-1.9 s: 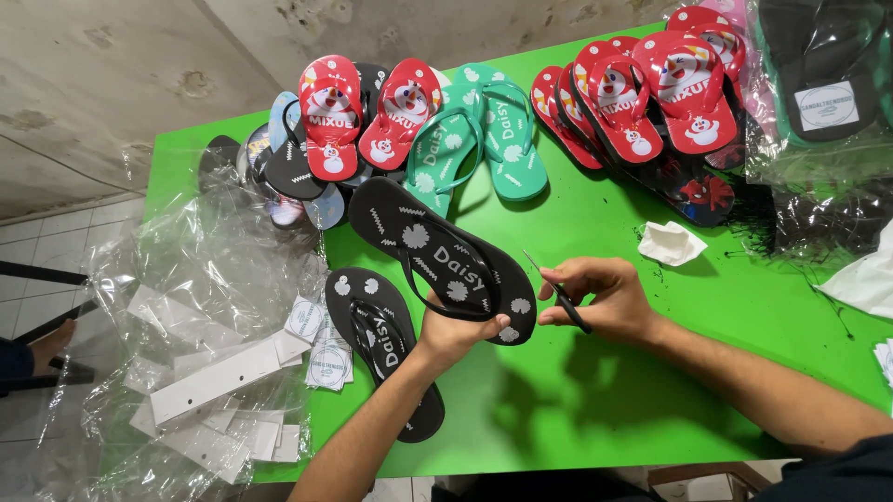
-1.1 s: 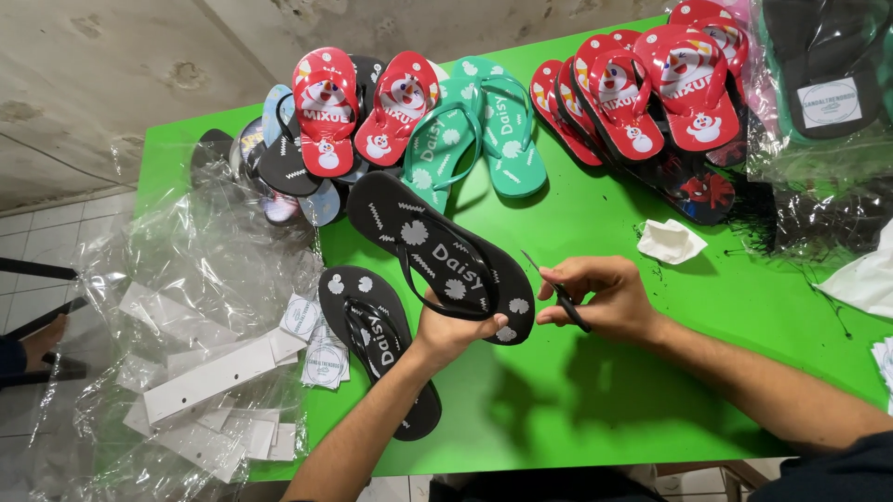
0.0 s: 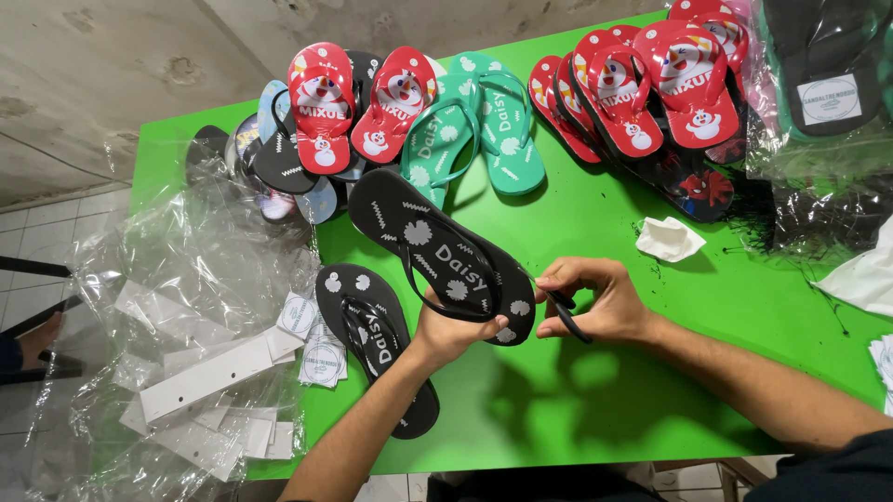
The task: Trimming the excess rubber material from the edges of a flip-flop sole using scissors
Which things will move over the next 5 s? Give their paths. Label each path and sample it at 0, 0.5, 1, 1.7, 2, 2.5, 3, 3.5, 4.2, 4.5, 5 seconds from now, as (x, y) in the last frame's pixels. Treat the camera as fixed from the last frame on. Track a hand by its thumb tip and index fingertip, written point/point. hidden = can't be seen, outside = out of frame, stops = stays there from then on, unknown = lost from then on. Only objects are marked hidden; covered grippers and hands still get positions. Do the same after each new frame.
left hand: (516, 320)/(498, 294) (516, 323)/(500, 298) (520, 324)/(502, 305) (517, 324)/(496, 303) (513, 323)/(497, 309) (520, 318)/(500, 306) (514, 323)/(495, 302) (516, 319)/(496, 301) (524, 326)/(503, 312) (512, 325)/(492, 313) (514, 323)/(490, 311)
right hand: (534, 334)/(540, 291) (538, 317)/(541, 278) (535, 325)/(538, 289) (537, 332)/(539, 288) (537, 332)/(539, 289) (539, 319)/(541, 274) (534, 324)/(537, 288) stops

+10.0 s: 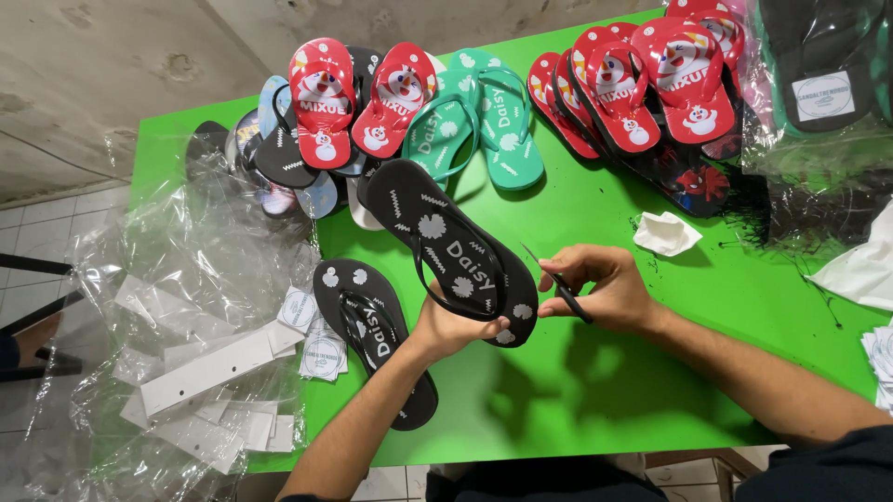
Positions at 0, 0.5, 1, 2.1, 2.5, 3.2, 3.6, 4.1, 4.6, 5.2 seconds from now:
left hand: (516, 321)/(494, 306) (515, 320)/(495, 302) (516, 321)/(497, 297) (513, 323)/(495, 302) (515, 323)/(491, 311) (524, 331)/(510, 304) (509, 307)/(462, 258) (474, 302)/(465, 274) (480, 295)/(458, 260) (475, 292)/(460, 265)

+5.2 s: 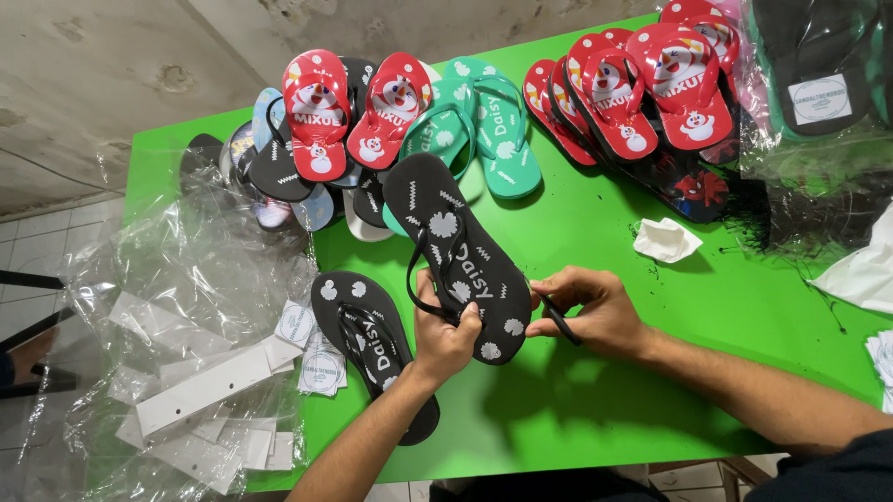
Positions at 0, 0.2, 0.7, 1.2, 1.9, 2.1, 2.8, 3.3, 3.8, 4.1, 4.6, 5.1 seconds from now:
black Daisy flip-flop: (456, 258) (457, 258) (458, 259) (457, 259) (454, 256) (451, 256) (449, 257) (439, 253) (435, 253) (430, 252) (431, 256) (431, 259)
black-handled scissors: (553, 311) (553, 309) (554, 315) (553, 307) (553, 297) (568, 282) (545, 274) (551, 305) (544, 321) (541, 314) (543, 321) (538, 322)
right hand: (530, 330)/(533, 290) (532, 332)/(534, 291) (532, 335)/(534, 289) (532, 330)/(535, 279) (530, 311)/(539, 278) (533, 306)/(561, 257) (538, 300)/(549, 247) (538, 319)/(526, 300) (522, 337)/(518, 309) (525, 330)/(519, 310) (520, 339)/(516, 306) (521, 331)/(523, 296)

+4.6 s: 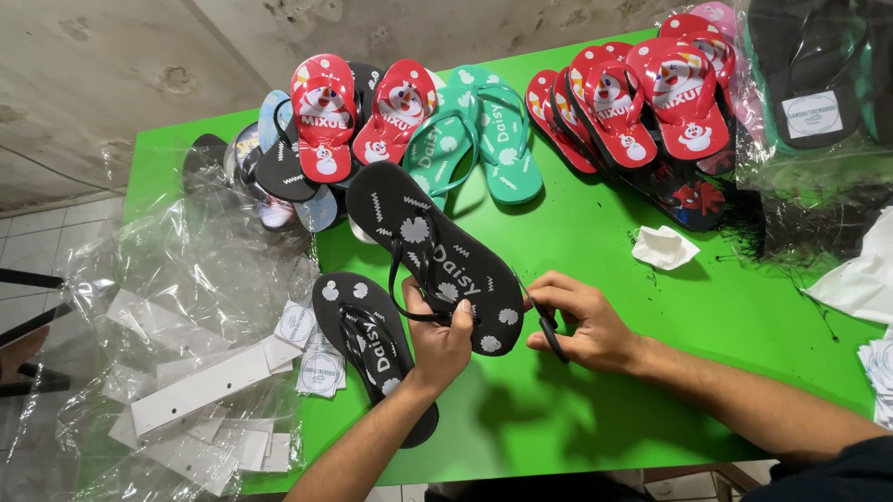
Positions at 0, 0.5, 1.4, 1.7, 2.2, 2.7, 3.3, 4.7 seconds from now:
black Daisy flip-flop: (434, 258) (434, 261) (436, 261) (431, 258) (436, 260) (443, 260) (455, 262) (463, 267)
right hand: (522, 340)/(518, 309) (523, 333)/(525, 299) (524, 336)/(524, 310) (524, 340)/(529, 315) (522, 335)/(524, 313) (525, 347)/(521, 320) (534, 346)/(525, 325) (536, 340)/(531, 322)

